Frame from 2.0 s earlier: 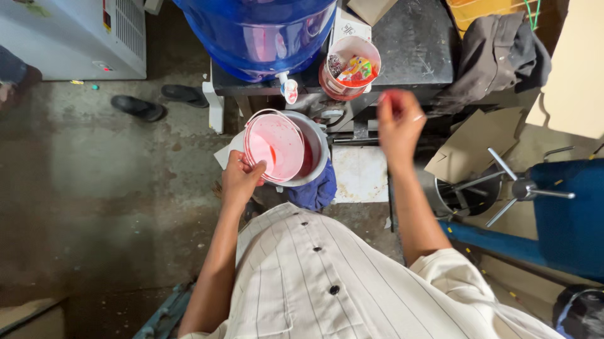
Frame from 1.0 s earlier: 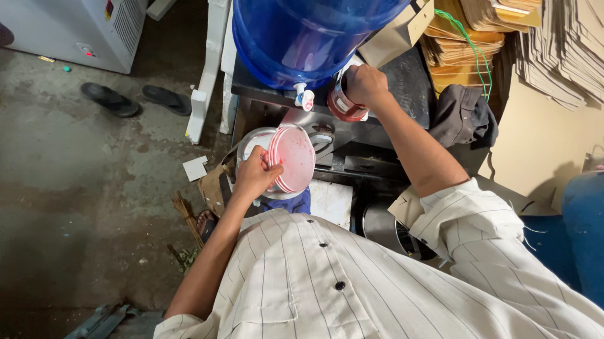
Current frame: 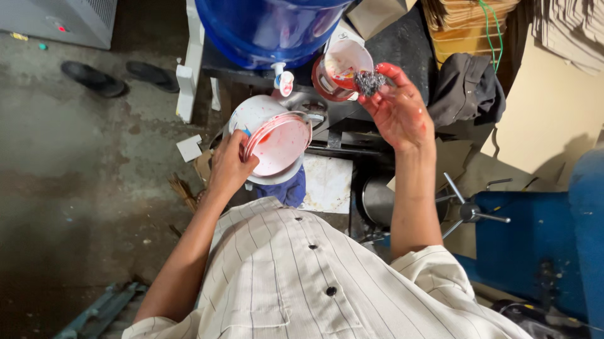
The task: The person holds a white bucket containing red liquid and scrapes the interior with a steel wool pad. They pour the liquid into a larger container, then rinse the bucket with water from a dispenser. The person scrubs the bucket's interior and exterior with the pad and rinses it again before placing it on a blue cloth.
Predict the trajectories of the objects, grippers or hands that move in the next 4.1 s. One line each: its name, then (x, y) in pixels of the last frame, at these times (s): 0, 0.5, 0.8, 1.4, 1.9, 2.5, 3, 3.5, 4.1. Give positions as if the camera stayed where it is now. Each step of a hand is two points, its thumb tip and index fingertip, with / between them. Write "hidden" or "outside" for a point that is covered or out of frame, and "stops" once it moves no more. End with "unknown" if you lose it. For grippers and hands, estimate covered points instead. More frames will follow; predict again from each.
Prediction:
white plastic bucket with blue label: (271, 138) (267, 142) (266, 143) (273, 138) (272, 127) (283, 138) (272, 156) (265, 154) (254, 147)
steel wool pad: (369, 83) (373, 50) (362, 47) (343, 44) (383, 105) (329, 138) (315, 151) (287, 122) (293, 143)
left hand: (254, 158)/(245, 142) (253, 162)/(245, 148) (253, 164)/(246, 148) (258, 156)/(250, 143) (252, 148)/(246, 132) (249, 146)/(255, 131) (241, 147)/(246, 137) (246, 150)/(255, 138) (260, 155)/(261, 145)
right hand: (385, 90)/(383, 67) (373, 60)/(377, 37) (345, 64)/(338, 62) (352, 48)/(345, 35) (395, 109)/(394, 85) (332, 141)/(330, 128) (316, 149)/(315, 141) (269, 123)/(277, 106) (286, 149)/(285, 134)

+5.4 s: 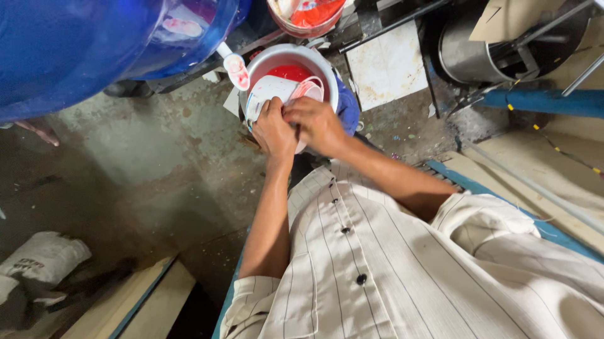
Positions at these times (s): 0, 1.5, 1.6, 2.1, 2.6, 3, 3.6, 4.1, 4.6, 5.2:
white plastic bucket with blue label: (281, 105) (294, 110) (291, 107) (294, 111) (294, 101) (289, 114) (276, 112) (286, 112) (282, 116) (272, 122)
left hand: (294, 110)/(286, 107) (294, 114)/(287, 111) (294, 110)/(288, 110) (295, 106)/(289, 107) (283, 110)/(276, 109) (289, 120)/(281, 120) (276, 132)/(272, 130) (278, 126)/(271, 127) (267, 129)/(252, 120) (280, 131)/(271, 125)
right hand: (306, 117)/(296, 107) (326, 103)/(310, 90) (312, 118)/(299, 109) (312, 120)/(295, 117) (346, 85)/(337, 70) (333, 103)/(317, 91) (321, 107)/(304, 103) (308, 110)/(300, 108) (321, 88)/(307, 80) (315, 100)/(298, 97)

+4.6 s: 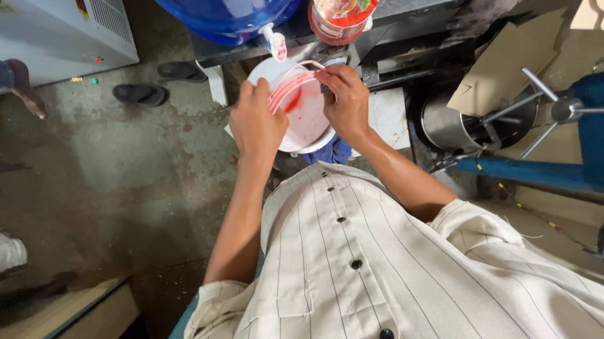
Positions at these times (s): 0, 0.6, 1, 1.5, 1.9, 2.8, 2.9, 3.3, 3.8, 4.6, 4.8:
white plastic bucket with blue label: (292, 103) (282, 105) (283, 109) (283, 125) (284, 126) (288, 120) (288, 124) (288, 125) (281, 129) (267, 125) (267, 123)
steel wool pad: (327, 90) (324, 91) (323, 91) (307, 115) (313, 104) (318, 95) (319, 94) (321, 90) (308, 111) (304, 118) (313, 109)
left hand: (274, 112)/(264, 98) (286, 117)/(280, 107) (288, 117)/(281, 104) (286, 120)/(277, 107) (286, 116)/(274, 107) (291, 119)/(279, 112) (291, 121)/(283, 112) (288, 121)/(277, 112) (292, 119)/(282, 112) (293, 125)/(285, 116) (295, 126)/(283, 117)
right hand: (333, 88)/(323, 74) (326, 96)/(313, 85) (320, 98)/(307, 90) (317, 100)/(299, 93) (317, 94)/(299, 86) (315, 111)/(298, 109) (310, 112)/(299, 116) (317, 100)/(311, 78) (321, 108)/(300, 101) (319, 114)/(304, 112) (319, 108)/(305, 101)

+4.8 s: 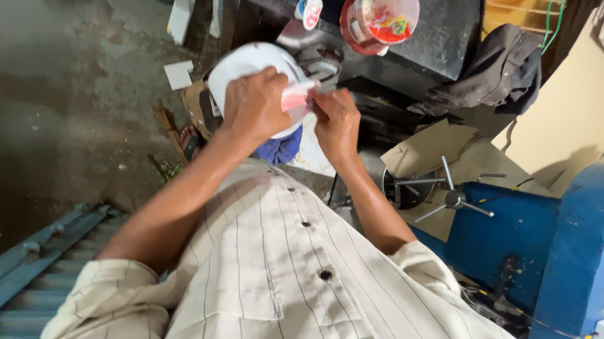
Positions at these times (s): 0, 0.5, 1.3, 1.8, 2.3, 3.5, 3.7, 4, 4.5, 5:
white plastic bucket with blue label: (261, 87) (264, 89) (265, 97) (266, 100) (280, 80) (295, 72) (297, 73) (301, 81) (285, 87) (283, 74)
steel wool pad: (311, 102) (300, 108) (312, 112) (295, 113) (328, 96) (352, 108) (351, 109) (345, 105) (334, 91) (318, 86)
left hand: (286, 106)/(280, 92) (286, 102)/(282, 88) (281, 108)/(282, 96) (277, 106)/(275, 94) (300, 96)/(288, 78) (263, 92)/(247, 96) (263, 92)/(245, 93) (269, 92)/(255, 71) (273, 91)/(271, 84) (274, 92)/(279, 78)
right hand: (315, 103)/(309, 89) (318, 112)/(304, 94) (322, 112)/(308, 97) (310, 110)/(296, 99) (334, 102)/(331, 84) (342, 105)/(355, 94) (339, 106)/(356, 92) (345, 113)/(350, 86) (324, 99)/(336, 72) (321, 100)/(317, 77)

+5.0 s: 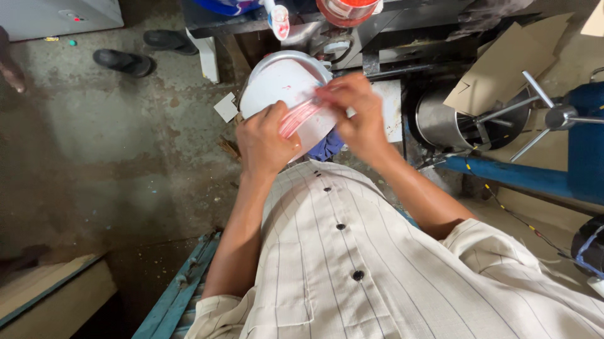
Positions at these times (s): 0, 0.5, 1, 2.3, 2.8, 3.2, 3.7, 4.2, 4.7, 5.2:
white plastic bucket with blue label: (287, 107) (290, 109) (290, 112) (326, 90) (306, 100) (307, 98) (312, 93) (307, 90) (305, 88) (306, 96)
steel wool pad: (321, 100) (291, 111) (307, 95) hidden (369, 103) (377, 105) (366, 102) (377, 86) hidden hidden
left hand: (287, 126)/(285, 114) (287, 122)/(279, 118) (278, 120)/(268, 121) (300, 117)/(293, 125) (276, 129)/(265, 145) (278, 136)/(264, 152) (287, 127)/(275, 126) (288, 121)/(285, 126) (290, 108)/(286, 105) (298, 113)/(294, 105)
right hand: (332, 108)/(315, 95) (321, 112)/(300, 104) (328, 106)/(310, 92) (334, 122)/(332, 104) (369, 105)/(365, 96) (372, 107)/(369, 98) (366, 105)/(362, 91) (369, 87)/(375, 75) (354, 85)/(350, 77) (352, 96)/(344, 84)

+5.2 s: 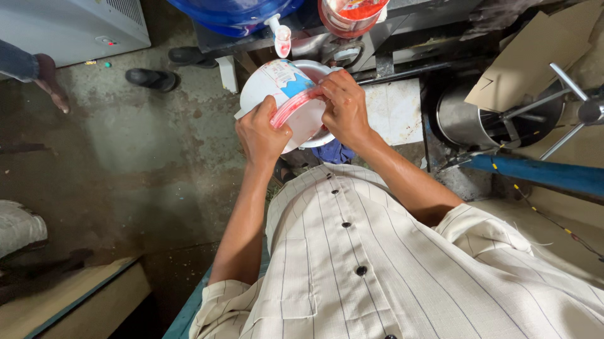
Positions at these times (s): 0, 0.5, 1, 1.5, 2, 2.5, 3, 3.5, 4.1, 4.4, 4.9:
white plastic bucket with blue label: (284, 103) (285, 103) (284, 106) (284, 110) (288, 111) (281, 105) (280, 107) (292, 114) (293, 119) stops
steel wool pad: hidden hidden hidden hidden hidden (334, 87) (331, 105) (364, 85) (363, 106) (362, 109) (353, 105)
left hand: (278, 119)/(273, 111) (284, 120)/(279, 113) (288, 121)/(280, 114) (289, 123)/(282, 115) (294, 122)/(286, 116) (285, 116)/(274, 113) (274, 127)/(258, 134) (270, 138)/(252, 150) (271, 143)/(253, 153) stops
right hand: (328, 101)/(317, 89) (331, 104)/(316, 97) (327, 105)/(318, 99) (318, 109)/(314, 109) (313, 116)/(311, 116) (316, 90)/(330, 84) (332, 115)/(334, 92) (356, 91)/(358, 72) (336, 107)/(342, 102) (334, 114)/(342, 106) (330, 114)/(332, 102)

